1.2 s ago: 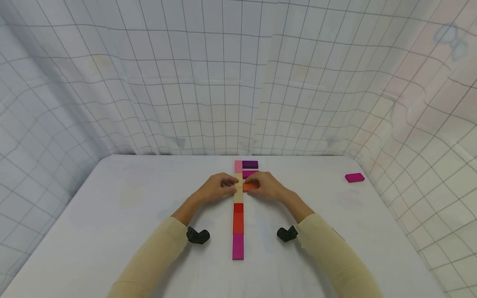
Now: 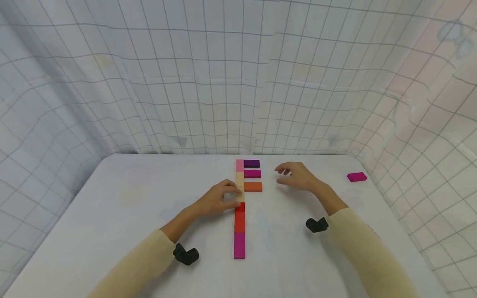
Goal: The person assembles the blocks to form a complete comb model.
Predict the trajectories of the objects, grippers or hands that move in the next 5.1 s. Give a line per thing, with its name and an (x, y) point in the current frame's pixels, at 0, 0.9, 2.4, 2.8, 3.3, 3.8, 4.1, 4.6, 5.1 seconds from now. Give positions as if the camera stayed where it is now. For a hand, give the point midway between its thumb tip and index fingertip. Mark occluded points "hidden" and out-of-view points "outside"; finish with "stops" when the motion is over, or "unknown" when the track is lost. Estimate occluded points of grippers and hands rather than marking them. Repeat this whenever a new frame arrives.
magenta rectangular block: (357, 176) hidden (350, 178) (346, 180) (329, 180) (320, 182) (315, 184) (303, 185) (289, 186)
right hand: (268, 176) (321, 167) (338, 180) (333, 181) (318, 181) (309, 184) (303, 185) (291, 186) (278, 188)

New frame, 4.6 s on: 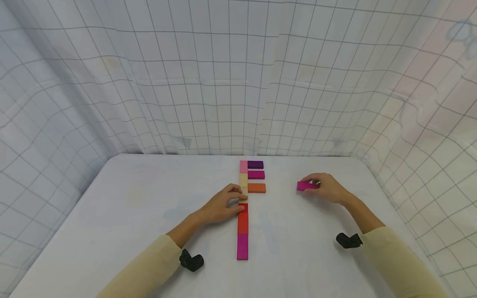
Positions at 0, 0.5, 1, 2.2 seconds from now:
magenta rectangular block: (306, 186) (293, 187) (275, 194) (257, 201)
right hand: (295, 188) (281, 189) (263, 196) (253, 202)

